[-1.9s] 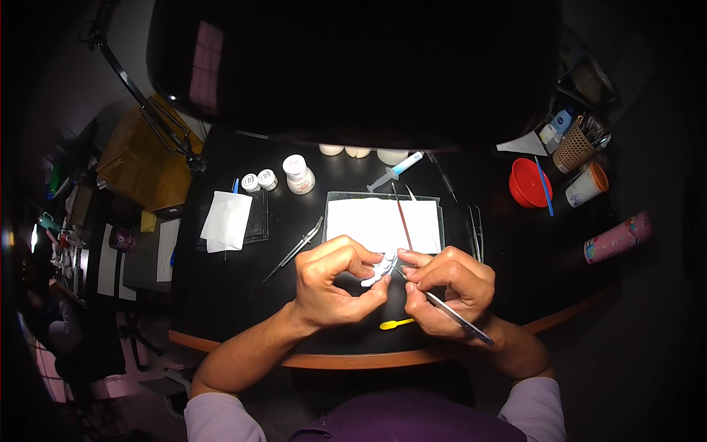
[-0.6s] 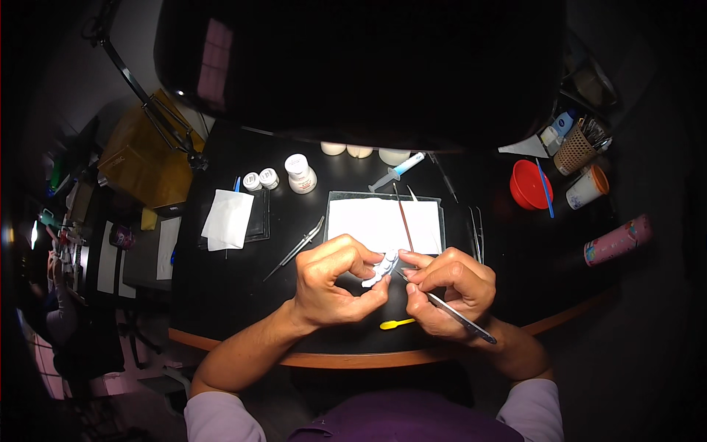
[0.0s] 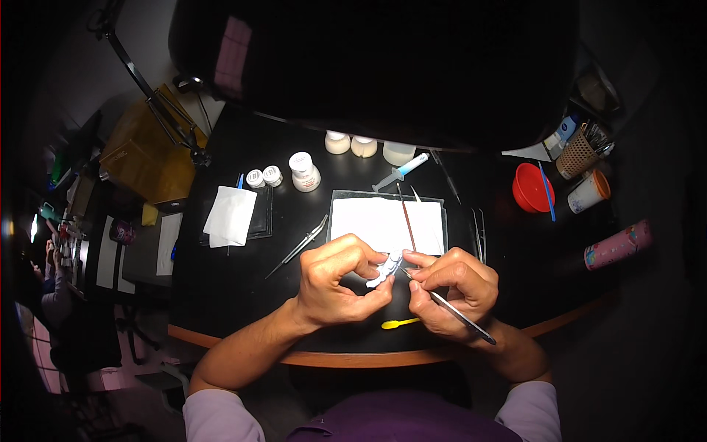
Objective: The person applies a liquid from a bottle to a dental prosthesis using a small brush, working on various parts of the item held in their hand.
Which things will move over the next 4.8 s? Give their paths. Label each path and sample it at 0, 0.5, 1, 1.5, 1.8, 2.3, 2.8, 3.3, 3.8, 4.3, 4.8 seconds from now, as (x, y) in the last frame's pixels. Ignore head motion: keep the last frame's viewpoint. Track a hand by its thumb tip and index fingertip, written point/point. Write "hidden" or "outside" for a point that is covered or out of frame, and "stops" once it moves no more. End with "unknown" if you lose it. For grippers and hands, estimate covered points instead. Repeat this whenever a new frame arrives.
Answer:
small pale blue dental model: (386, 269) (386, 268) (386, 269) (387, 269) (388, 269) (374, 257) (346, 249) (339, 251) (355, 262) stops
flat-handled steel scalpel: (451, 309) (452, 308) (452, 310) (455, 309) (454, 310) (489, 256) (412, 294) (409, 287) stops
left hand: (388, 279)/(367, 278) (388, 279)/(367, 277) (388, 280)/(368, 276) (389, 279)/(370, 277) (390, 280)/(370, 278) (369, 266)/(354, 264) (345, 257)/(328, 248) (339, 258)/(330, 248) (346, 268)/(335, 255) (348, 268)/(337, 256) (349, 270)/(341, 261)
right hand: (414, 283)/(423, 282) (415, 284)/(424, 283) (415, 285)/(424, 283) (416, 283)/(424, 284) (416, 286)/(424, 287) (463, 260)/(469, 262) (418, 306)/(427, 297) outside unknown

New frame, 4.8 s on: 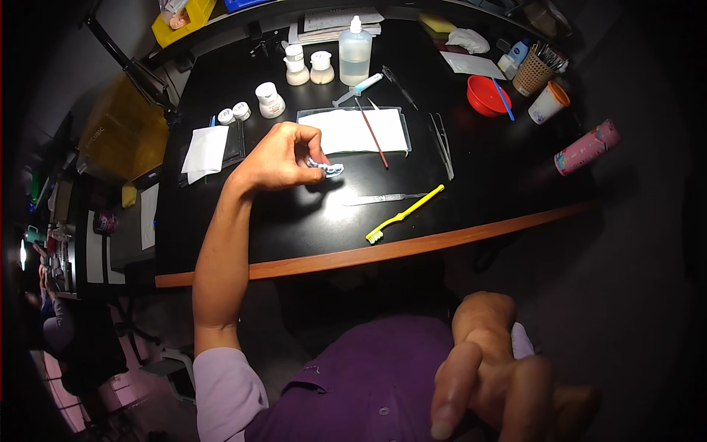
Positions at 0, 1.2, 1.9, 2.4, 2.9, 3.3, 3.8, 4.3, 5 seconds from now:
small pale blue dental model: (327, 169) (297, 260) (315, 248) (318, 245) (288, 247) (292, 241) (290, 240) (287, 242) (282, 213)
yellow toothbrush: (405, 213) (330, 251) (340, 258) (342, 254) (395, 230) (427, 212) stops
left hand: (319, 175)/(310, 166) (300, 264)/(290, 254) (316, 271)/(312, 264) (319, 268)/(317, 261) (293, 260)/(284, 255) (290, 251)/(285, 245) (290, 251)/(283, 246) (290, 249)/(283, 244) (284, 220)/(273, 224)
right hand: outside (361, 261)/(346, 246) (367, 267)/(351, 257) (368, 262)/(352, 252) (411, 239)/(402, 231) (422, 323)/(426, 320) (502, 434)/(486, 434) (475, 369)/(482, 373) (405, 192)/(404, 189)

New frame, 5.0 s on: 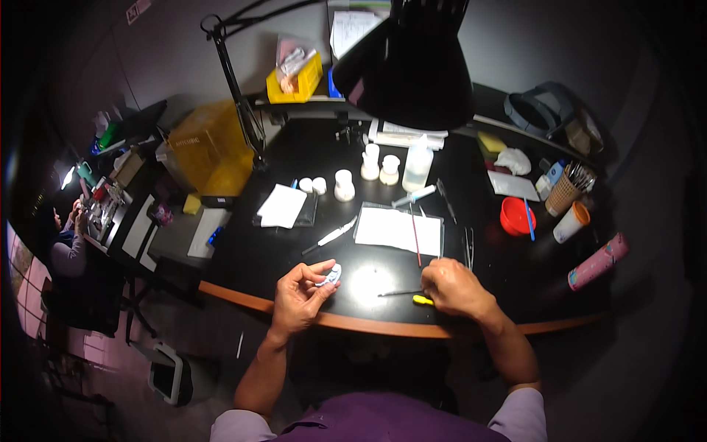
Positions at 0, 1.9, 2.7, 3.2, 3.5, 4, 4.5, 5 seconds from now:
small pale blue dental model: (331, 276) (389, 230) (392, 230) (393, 230) (393, 233) (392, 235) stops
flat-handled steel scalpel: (407, 293) (436, 253) (441, 255) (438, 255) (433, 267) (436, 266) stops
left hand: (331, 282)/(323, 282) (390, 241)/(397, 213) (389, 237)/(395, 213) (389, 236)/(396, 214) (386, 237)/(395, 217) (387, 237)/(394, 219) (391, 241)/(398, 226) (391, 244)/(398, 229)
right hand: (430, 288)/(430, 286) (415, 239)/(411, 232) (417, 237)/(412, 234) (410, 238)/(410, 232) (405, 244)/(409, 237) (407, 240)/(411, 236) (408, 246)/(414, 243) (405, 248)/(410, 243)

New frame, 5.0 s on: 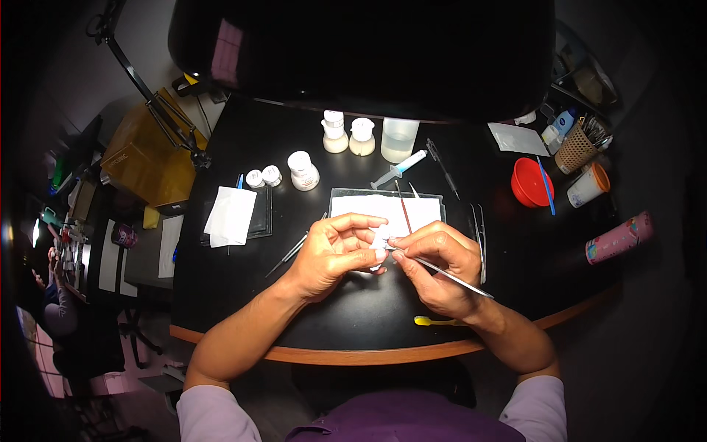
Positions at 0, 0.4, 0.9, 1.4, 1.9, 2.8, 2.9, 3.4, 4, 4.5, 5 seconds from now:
flat-handled steel scalpel: (442, 272) (443, 273) (446, 274) (446, 273) (448, 275) (447, 274) (446, 276) (447, 277) (443, 279) (442, 288) (443, 288)
left hand: (377, 252)/(384, 224) (377, 253)/(383, 225) (377, 253)/(386, 223) (375, 251)/(386, 224) (376, 252)/(388, 224) (377, 252)/(388, 224) (377, 252)/(388, 225) (378, 256)/(387, 223) (386, 266)/(387, 225) stops
right hand: (398, 257)/(405, 253) (400, 256)/(407, 253) (402, 256)/(411, 256) (400, 257)/(409, 254) (401, 259)/(411, 256) (401, 257)/(411, 256) (402, 259)/(412, 257) (400, 259)/(410, 256) (399, 261)/(407, 259) (396, 265)/(406, 263) (398, 265)/(407, 267)

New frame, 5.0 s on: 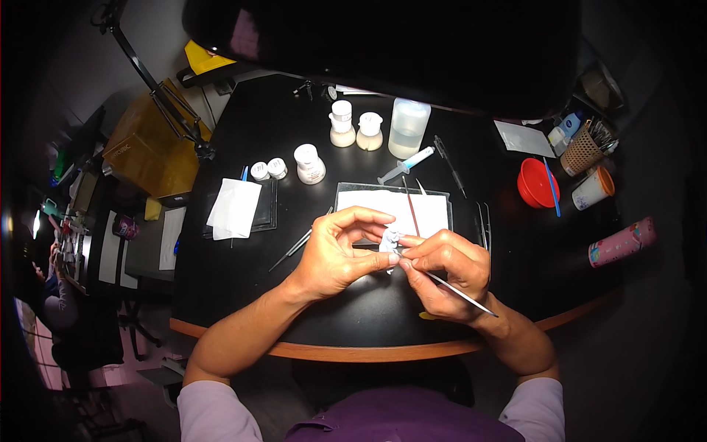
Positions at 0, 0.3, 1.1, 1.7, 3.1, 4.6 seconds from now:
left hand: (394, 260)/(393, 221) (393, 261)/(395, 220) (390, 254)/(399, 216) (386, 254)/(399, 218) (390, 258)/(380, 225) (388, 259)/(377, 233)

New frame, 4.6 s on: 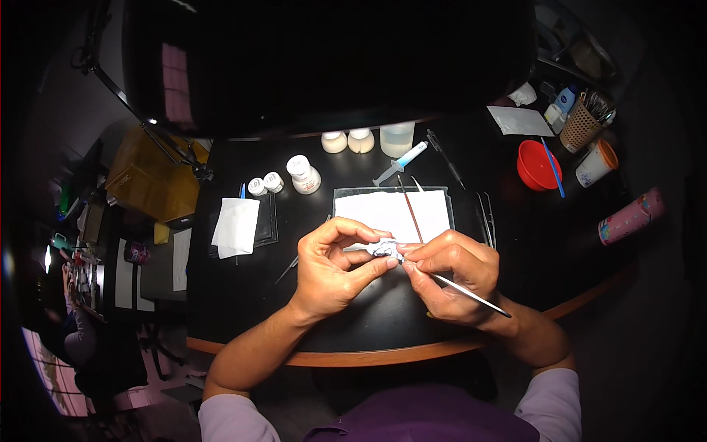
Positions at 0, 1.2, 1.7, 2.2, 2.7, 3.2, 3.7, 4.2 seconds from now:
left hand: (388, 261)/(374, 238) (393, 266)/(398, 226) stops

